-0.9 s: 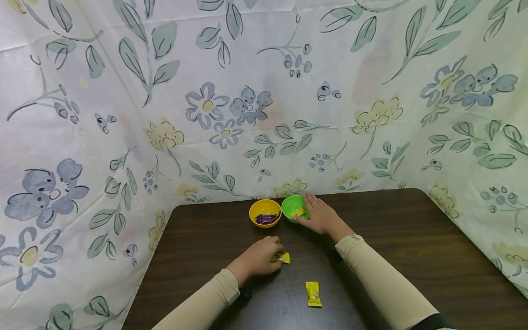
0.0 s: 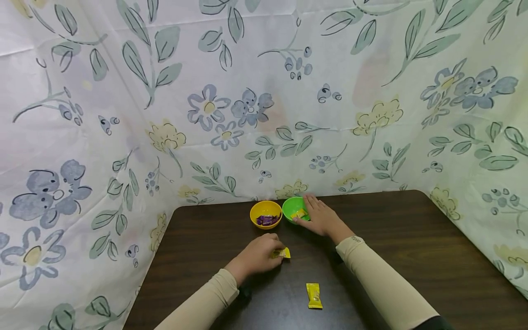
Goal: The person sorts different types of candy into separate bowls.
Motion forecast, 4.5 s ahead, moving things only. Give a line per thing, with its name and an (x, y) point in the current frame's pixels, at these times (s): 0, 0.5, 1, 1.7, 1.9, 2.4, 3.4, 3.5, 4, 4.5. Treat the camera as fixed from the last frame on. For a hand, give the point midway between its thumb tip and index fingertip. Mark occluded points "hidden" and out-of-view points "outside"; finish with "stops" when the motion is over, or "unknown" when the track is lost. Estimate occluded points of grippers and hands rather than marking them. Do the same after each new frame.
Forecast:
yellow wrapped candy: (283, 253) (281, 249) (279, 242) (280, 231) (280, 226) (283, 216) hidden hidden hidden hidden
left hand: (283, 256) (282, 252) (280, 244) (281, 233) (280, 230) (282, 218) (291, 208) (290, 210) (286, 216) (286, 228)

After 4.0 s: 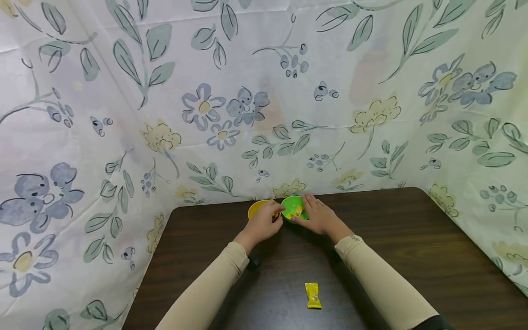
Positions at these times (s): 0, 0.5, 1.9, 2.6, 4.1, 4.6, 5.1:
left hand: (284, 215) (284, 228) (295, 261) (308, 280) (316, 299) (312, 303) (312, 307)

